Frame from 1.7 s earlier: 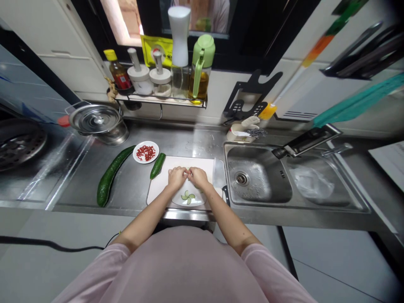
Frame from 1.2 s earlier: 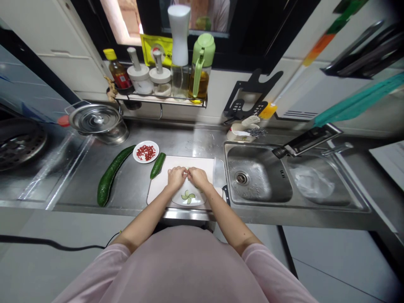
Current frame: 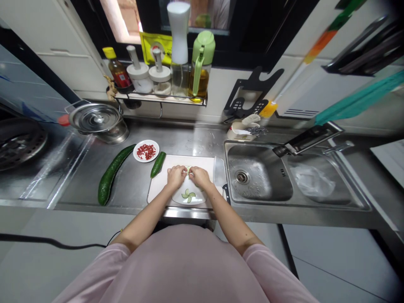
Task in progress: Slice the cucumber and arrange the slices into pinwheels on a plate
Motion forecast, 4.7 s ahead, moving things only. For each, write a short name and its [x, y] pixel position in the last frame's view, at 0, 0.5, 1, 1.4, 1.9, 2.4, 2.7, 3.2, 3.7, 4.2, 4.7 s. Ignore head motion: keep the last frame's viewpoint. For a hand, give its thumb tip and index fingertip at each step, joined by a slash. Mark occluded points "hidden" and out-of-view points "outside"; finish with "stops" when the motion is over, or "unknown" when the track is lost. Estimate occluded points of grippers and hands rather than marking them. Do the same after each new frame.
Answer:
left hand: [186, 172]/[187, 172] [186, 173]/[187, 173] [186, 173]/[187, 172] [186, 172]/[188, 172] [185, 173]/[187, 173] [185, 173]/[188, 173] [186, 172]/[188, 173] [174, 159]/[174, 157] [138, 152]/[137, 151] [145, 154]/[145, 154] [144, 155]/[146, 156]
right hand: [191, 174]/[189, 173] [189, 173]/[189, 173] [190, 172]/[189, 172] [198, 169]/[196, 169] [208, 172]/[206, 173] [208, 173]/[205, 173] [207, 173]/[205, 174] [210, 172]/[208, 173] [213, 172]/[212, 174] [212, 173]/[211, 175] [213, 176]/[213, 177]

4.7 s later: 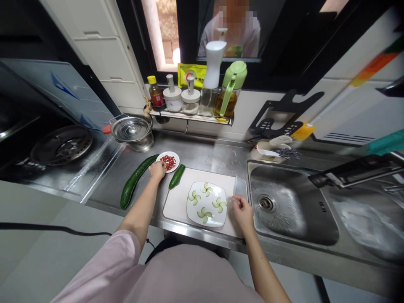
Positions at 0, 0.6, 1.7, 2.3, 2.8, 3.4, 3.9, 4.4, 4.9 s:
small red chili slice: hidden hidden [170, 164] [216, 189] [224, 201] [218, 206] stops
left hand: [165, 166]/[166, 167] [165, 165]/[166, 166] [169, 159]/[171, 162] [212, 186]/[211, 190] [213, 195]/[213, 196] [216, 203]/[216, 204] stops
right hand: [233, 199]/[232, 199] [233, 200]/[232, 200] [231, 199]/[229, 200] [218, 192]/[216, 189] [227, 201]/[225, 203] [221, 207]/[220, 207] [222, 208]/[220, 207] [222, 206]/[221, 205] [225, 204]/[224, 203]

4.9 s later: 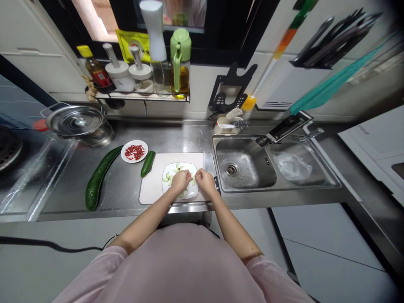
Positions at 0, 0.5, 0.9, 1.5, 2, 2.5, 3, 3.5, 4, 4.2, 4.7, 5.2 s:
small red chili slice: hidden hidden hidden hidden hidden hidden hidden [127, 154] [140, 152] [166, 161] [177, 169] [182, 172]
left hand: [190, 177]/[190, 177] [178, 170]/[177, 170] [151, 163]/[150, 162] [126, 156]/[124, 154] [129, 156]/[130, 156] [130, 155]/[130, 156] [133, 155]/[129, 156] [128, 154]/[128, 155] [146, 151]/[143, 149] [168, 163]/[165, 158] [176, 170]/[176, 165] [179, 170]/[179, 164]
right hand: [197, 175]/[196, 176] [205, 173]/[203, 174] [205, 171]/[205, 171] [204, 167]/[204, 169] [204, 166]/[204, 168] [203, 166]/[205, 167] [203, 166]/[204, 168] [204, 169]/[205, 171] [202, 170]/[202, 172] [194, 170]/[194, 170] [180, 171]/[180, 172] [185, 173]/[185, 174]

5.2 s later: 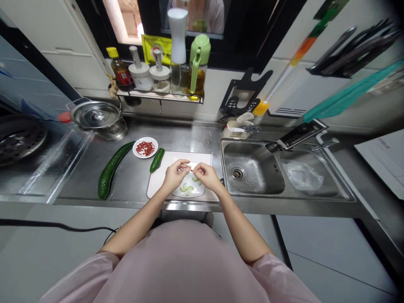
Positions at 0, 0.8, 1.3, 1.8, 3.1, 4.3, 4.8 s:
small red chili slice: [192, 170] [186, 187] stops
left hand: [189, 168]/[189, 163] [183, 186]/[184, 184] [184, 188]/[184, 186] [185, 188]/[184, 186] [150, 156]/[149, 156] [141, 148]/[143, 149] [143, 148]/[143, 148]
right hand: [194, 171]/[194, 173] [188, 188]/[189, 190] [189, 188]/[189, 190] [189, 188]/[189, 187] [207, 173]/[208, 175] [206, 168]/[208, 170] unknown

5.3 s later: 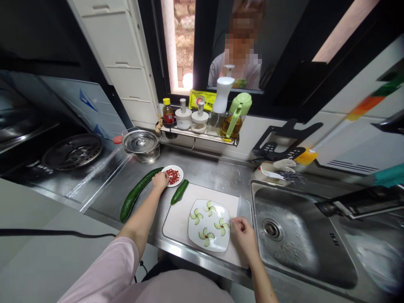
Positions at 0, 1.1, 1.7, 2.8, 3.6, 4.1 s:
small red chili slice: hidden [182, 175] [204, 202] [196, 216] stops
left hand: [168, 176]/[168, 177] [185, 176]/[183, 173] [204, 202]/[201, 194] [190, 212]/[190, 208] [193, 214]/[192, 212] [193, 214]/[192, 212]
right hand: [233, 220]/[234, 223] [223, 212]/[225, 214] [208, 204]/[205, 203] [199, 215]/[198, 216] stops

